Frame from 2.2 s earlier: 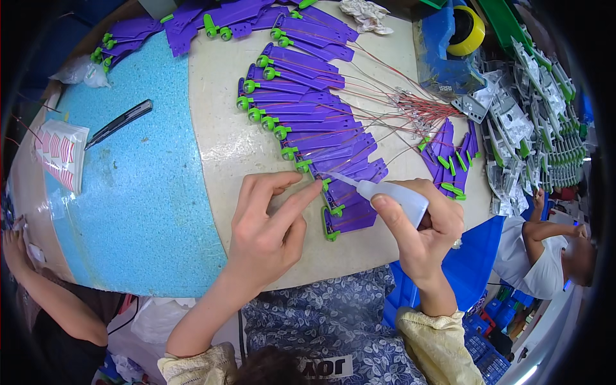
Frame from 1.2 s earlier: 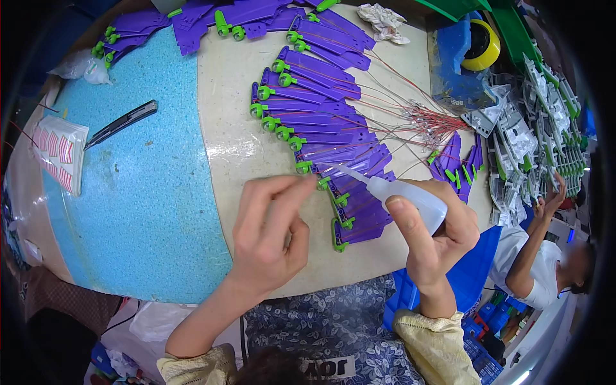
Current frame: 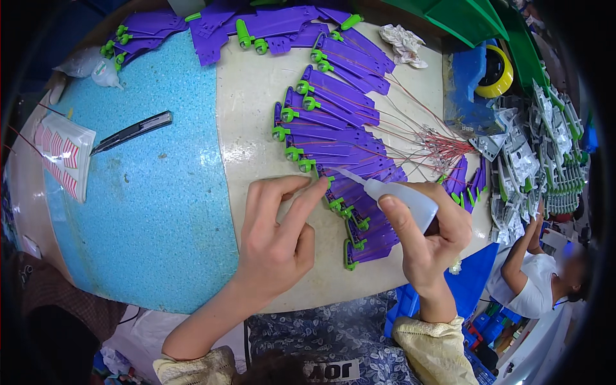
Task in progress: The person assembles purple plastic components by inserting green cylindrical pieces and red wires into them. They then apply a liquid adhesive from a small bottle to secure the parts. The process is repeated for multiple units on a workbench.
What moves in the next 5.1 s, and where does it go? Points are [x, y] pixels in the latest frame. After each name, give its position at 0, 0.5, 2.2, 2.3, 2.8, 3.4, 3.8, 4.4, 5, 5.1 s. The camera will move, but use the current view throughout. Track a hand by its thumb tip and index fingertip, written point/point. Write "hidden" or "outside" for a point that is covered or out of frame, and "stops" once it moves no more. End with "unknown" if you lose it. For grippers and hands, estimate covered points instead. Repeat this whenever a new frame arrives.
translucent glue bottle: [406, 205] [421, 205] [403, 183] [420, 176] [393, 157] [425, 124] [434, 141] [412, 134] [420, 86] [422, 73]
left hand: [287, 218]/[321, 180] [291, 220]/[316, 176] [285, 219]/[306, 164] [276, 202]/[292, 141] [276, 206]/[300, 153] [278, 182]/[302, 121] [296, 176]/[316, 122] [298, 183]/[317, 131] stops
right hand: [377, 205]/[393, 192] [394, 204]/[407, 190] [378, 185]/[391, 173] [393, 177]/[402, 163] [365, 163]/[379, 150] [406, 127]/[411, 122] [416, 147]/[419, 141] [381, 144]/[395, 132] [396, 89]/[405, 88] [397, 73]/[403, 77]

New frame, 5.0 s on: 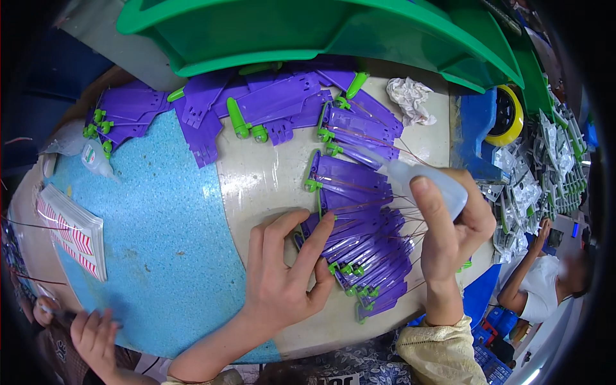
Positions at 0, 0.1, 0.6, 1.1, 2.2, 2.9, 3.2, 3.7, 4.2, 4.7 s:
translucent glue bottle: [433, 190] [437, 172] [450, 164] [423, 193] [436, 160] [450, 103] [445, 94] stops
purple wing piece with red wire: [360, 125] [360, 125] [360, 125] [360, 125] [360, 125] [378, 141] [356, 129] [348, 286] [409, 312] [407, 326]
purple cover with green tip: hidden hidden hidden hidden hidden hidden hidden hidden [467, 323] [410, 324]
left hand: [312, 262]/[329, 219] [312, 263]/[328, 219] [325, 204]/[341, 150] [302, 219]/[313, 187] [303, 150]/[331, 101] [340, 141]/[367, 106] [324, 137]/[331, 105] [321, 315]/[310, 263] [392, 331]/[390, 302] [388, 331]/[390, 308]
right hand: [407, 182]/[416, 174] [410, 162]/[414, 160] [430, 155]/[429, 153] [396, 192]/[405, 182] [409, 153]/[415, 154] [436, 103]/[448, 88] [466, 200]/[477, 180] [467, 208]/[473, 201] [475, 320]/[488, 303] [420, 321]/[431, 307]

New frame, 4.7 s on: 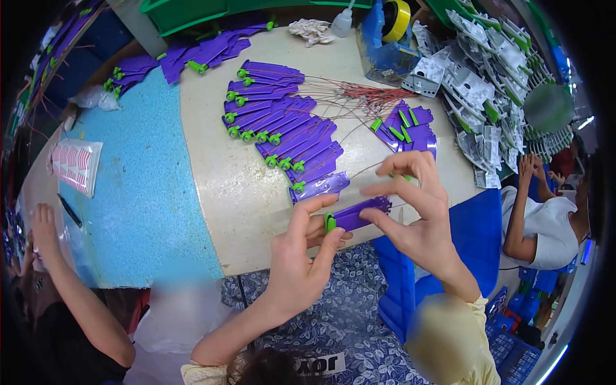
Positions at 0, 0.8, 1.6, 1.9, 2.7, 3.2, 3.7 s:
purple wing piece with red wire: [356, 218] [341, 230] [320, 233] [315, 254] [267, 233] [314, 203] [314, 209]
purple cover with green tip: [358, 214] [341, 230] [320, 233] [316, 254] [267, 232] [313, 202] hidden
purple wing piece with red wire: [320, 188] [320, 188] [320, 188] [320, 188] [319, 204] [327, 206] [320, 216]
purple cover with green tip: hidden hidden [425, 123] [329, 201] [319, 202] [326, 204] [321, 215]
left hand: [338, 232]/[329, 196] [351, 227]/[355, 228] [316, 242]/[311, 232] [299, 268]/[296, 264] [270, 249]/[263, 246] [324, 219]/[312, 209] [323, 227]/[319, 207]
right hand: [370, 208]/[371, 178] [404, 194]/[408, 193] [425, 132]/[429, 118] [338, 214]/[329, 190] [311, 214]/[320, 197] [322, 216]/[332, 194] [340, 212]/[345, 193]

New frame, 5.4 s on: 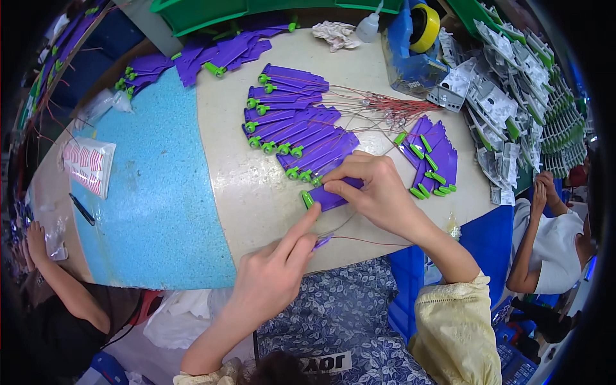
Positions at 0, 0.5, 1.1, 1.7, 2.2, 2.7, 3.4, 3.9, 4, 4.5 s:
purple wing piece with red wire: [319, 244] [284, 230] [323, 231] [333, 233] hidden hidden hidden hidden hidden hidden
purple wing piece with red wire: [332, 195] [342, 212] [341, 233] [341, 241] [324, 234] [283, 239] [302, 229] [269, 214] [286, 218] [301, 215]
purple cover with green tip: [329, 196] [344, 207] [343, 228] [344, 237] [324, 231] hidden hidden hidden hidden hidden
purple wing piece with red wire: hidden hidden hidden [329, 177] [329, 177] [329, 177] [315, 182] [317, 208] [311, 218] [325, 221]
purple cover with green tip: hidden hidden hidden hidden hidden [436, 147] [321, 186] [328, 204] [325, 213] [334, 216]
left hand: [308, 255]/[309, 242] [297, 246]/[290, 227] [345, 248]/[331, 220] [335, 247]/[334, 224] [334, 226]/[337, 235] [292, 242]/[289, 229] [293, 242]/[288, 229] [284, 233]/[278, 209] [303, 230]/[293, 200] [321, 229]/[317, 197]
right hand: [334, 191]/[329, 180] [331, 220]/[337, 198] [342, 238]/[354, 216] [363, 232]/[362, 212] [363, 264]/[363, 254] [429, 150]/[426, 135] [316, 183]/[314, 177] [315, 214]/[328, 192] [316, 225]/[332, 196] [353, 218]/[359, 204]

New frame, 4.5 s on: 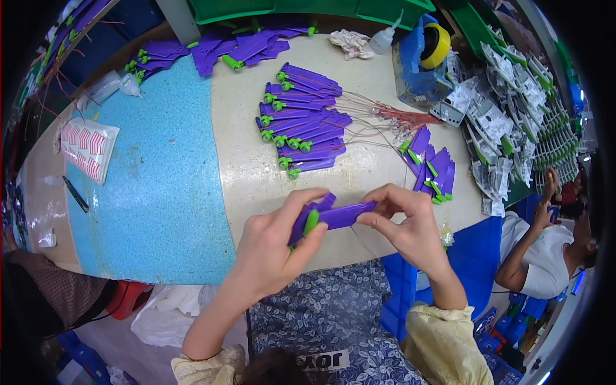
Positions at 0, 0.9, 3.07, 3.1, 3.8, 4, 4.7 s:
purple wing piece with red wire: [341, 218] [354, 213] [319, 240] [321, 240] [310, 251] [304, 252] [261, 214]
purple wing piece with red wire: hidden hidden [314, 194] [314, 194] [314, 194] [314, 194] [311, 206]
purple cover with green tip: hidden hidden hidden hidden [414, 176] [320, 198] [313, 203]
left hand: [329, 227]/[327, 196] [351, 207]/[353, 213] [301, 250]/[300, 237] [300, 250]/[300, 237] [293, 269]/[296, 253] [289, 267]/[289, 252] [267, 233]/[263, 219]
right hand: [357, 219]/[364, 206] [407, 185]/[410, 182] [427, 146]/[423, 136] [428, 148]/[423, 137] [414, 177]/[411, 165] [329, 192]/[323, 183] [321, 213]/[309, 192]

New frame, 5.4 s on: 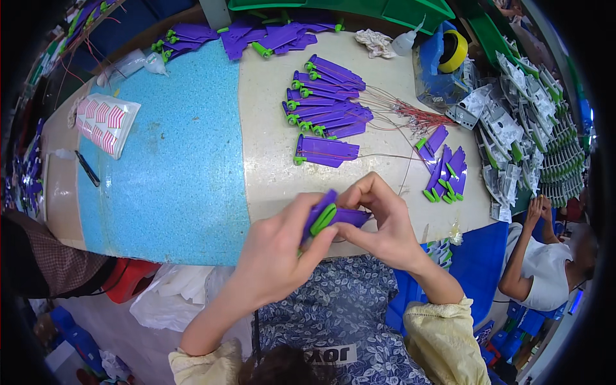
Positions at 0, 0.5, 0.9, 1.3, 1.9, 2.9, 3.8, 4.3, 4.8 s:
purple wing piece with red wire: [316, 214] [343, 215] hidden hidden hidden hidden hidden hidden hidden
purple wing piece with red wire: [339, 219] [351, 227] [336, 223] [294, 170] [337, 265] [326, 220] hidden hidden hidden
purple cover with green tip: [339, 216] [349, 225] [331, 221] hidden hidden hidden hidden hidden hidden
purple wing piece with red wire: [326, 151] [326, 151] [326, 151] [321, 153] [337, 196] [357, 219] [354, 219] [334, 216] [298, 200]
purple cover with green tip: hidden hidden hidden hidden hidden [355, 214] [353, 217] [334, 215] [299, 200]
left hand: [323, 225]/[316, 203] [346, 234]/[351, 210] [342, 217]/[344, 226] [303, 175]/[293, 167] [319, 278]/[318, 261] [350, 238]/[338, 202] [357, 229]/[355, 206] [346, 204]/[345, 217] [306, 201]/[300, 188]
right hand: [335, 222]/[350, 201] [366, 224]/[372, 209] [408, 193]/[413, 188] [358, 179]/[362, 161] [378, 206]/[376, 194] [357, 229]/[367, 221] [362, 217]/[374, 192] [394, 194]/[398, 188] [412, 163]/[420, 148]

